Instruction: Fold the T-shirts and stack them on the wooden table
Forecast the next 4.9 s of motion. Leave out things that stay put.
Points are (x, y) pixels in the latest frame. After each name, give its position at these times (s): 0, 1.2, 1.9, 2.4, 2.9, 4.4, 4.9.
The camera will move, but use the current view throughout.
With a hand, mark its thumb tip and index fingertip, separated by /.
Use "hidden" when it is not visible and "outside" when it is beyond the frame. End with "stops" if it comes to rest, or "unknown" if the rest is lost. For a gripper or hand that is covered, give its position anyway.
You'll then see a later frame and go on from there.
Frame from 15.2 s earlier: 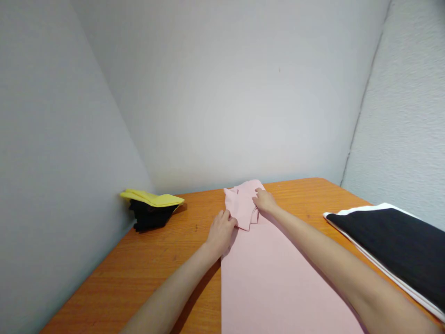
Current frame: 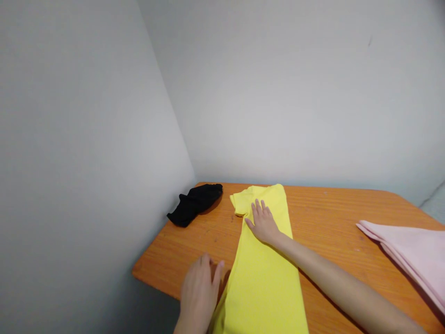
yellow T-shirt: (266, 264) (267, 248) (272, 268) (278, 279) (292, 303) outside outside
left hand: (220, 261)/(215, 268) (244, 191)/(241, 191) (264, 213)/(266, 203) (232, 323)/(261, 314) unknown
right hand: (248, 220)/(254, 206) (245, 223)/(248, 210) outside outside outside unknown

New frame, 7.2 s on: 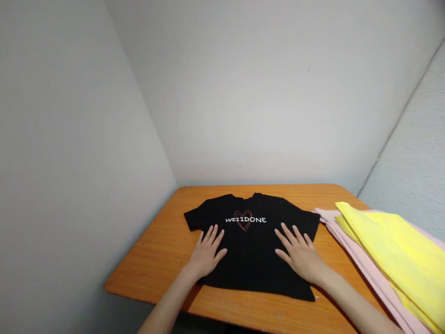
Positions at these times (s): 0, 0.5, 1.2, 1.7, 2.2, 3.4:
black T-shirt with heart print: (250, 241) (247, 244) (230, 250) (218, 262) (223, 264) (232, 257)
left hand: (226, 250)/(225, 232) outside/(306, 297) (240, 290)/(233, 288) (186, 301)/(186, 296) (186, 281)/(186, 286) (236, 241)/(234, 224)
right hand: (277, 250)/(276, 232) (288, 207)/(292, 203) (255, 190)/(258, 188) (208, 207)/(209, 202) (197, 207)/(197, 204) (242, 202)/(242, 204)

